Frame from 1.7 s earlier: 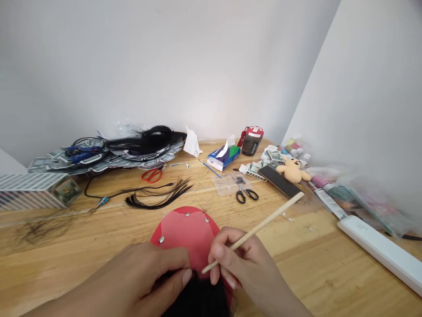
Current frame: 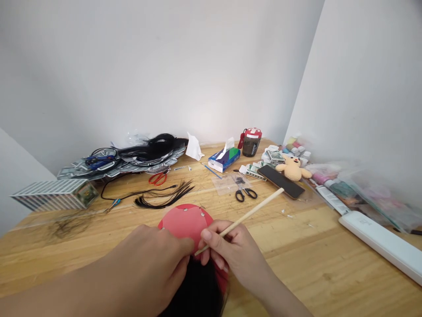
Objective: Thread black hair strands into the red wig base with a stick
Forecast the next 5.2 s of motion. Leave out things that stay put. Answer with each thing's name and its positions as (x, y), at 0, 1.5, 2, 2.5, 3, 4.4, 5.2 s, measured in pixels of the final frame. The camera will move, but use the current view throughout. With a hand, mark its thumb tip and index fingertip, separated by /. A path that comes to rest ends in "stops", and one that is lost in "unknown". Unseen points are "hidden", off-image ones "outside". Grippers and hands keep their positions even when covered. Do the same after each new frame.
long wooden stick: (239, 222) (251, 236) (261, 244) (259, 241) (258, 242) (248, 235) (255, 242)
small looped bunch of black hair strands: hidden hidden (179, 261) (178, 261) (175, 246) (173, 239) (175, 243)
right hand: (200, 225)/(200, 253) (202, 235)/(208, 258) (206, 244)/(205, 264) (207, 239)/(204, 264) (200, 238)/(200, 261) (198, 233)/(200, 262) (199, 244)/(194, 266)

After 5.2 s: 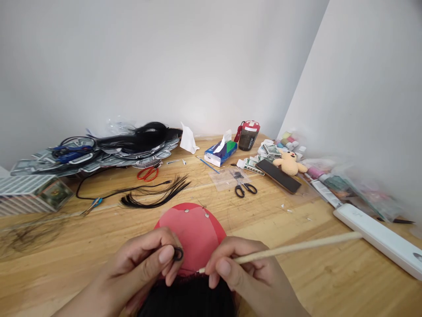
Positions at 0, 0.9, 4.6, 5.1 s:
long wooden stick: (280, 251) (261, 230) (306, 274) (315, 295)
small looped bunch of black hair strands: (177, 254) (179, 257) (171, 272) (173, 298)
left hand: (169, 247)/(170, 280) (170, 247)/(168, 280) (169, 261)/(163, 298) (171, 290)/outside
right hand: (212, 258)/(204, 282) (213, 243)/(205, 267) (228, 266)/(211, 280) (222, 270)/(210, 287)

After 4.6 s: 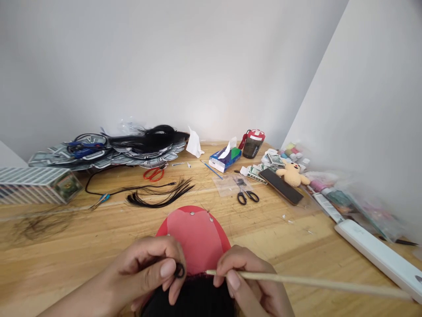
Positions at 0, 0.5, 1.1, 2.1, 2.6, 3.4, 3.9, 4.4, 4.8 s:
long wooden stick: (307, 282) (314, 302) (308, 297) hidden hidden (286, 268) (273, 251) (271, 247) (275, 245)
small looped bunch of black hair strands: (179, 269) (180, 294) (177, 278) (183, 262) (183, 263) (178, 249) (181, 253) (183, 258) (185, 261)
left hand: (180, 258)/(170, 293) (181, 285)/outside (172, 269)/(169, 298) (178, 258)/(190, 279) (181, 256)/(191, 279) (176, 242)/(178, 269) (181, 247)/(184, 270) (178, 251)/(184, 277) (183, 254)/(193, 281)

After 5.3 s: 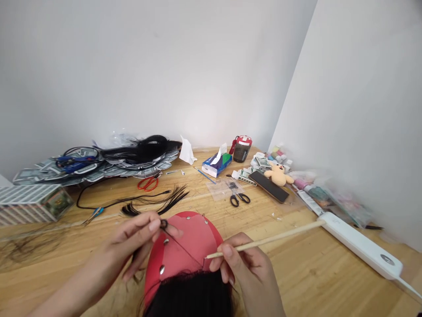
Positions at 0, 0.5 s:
long wooden stick: (265, 240) (325, 209)
small looped bunch of black hair strands: (164, 225) (152, 221)
left hand: (163, 220)/(163, 239) (147, 220)/(153, 231)
right hand: (221, 240)/(215, 264) (248, 178)/(241, 182)

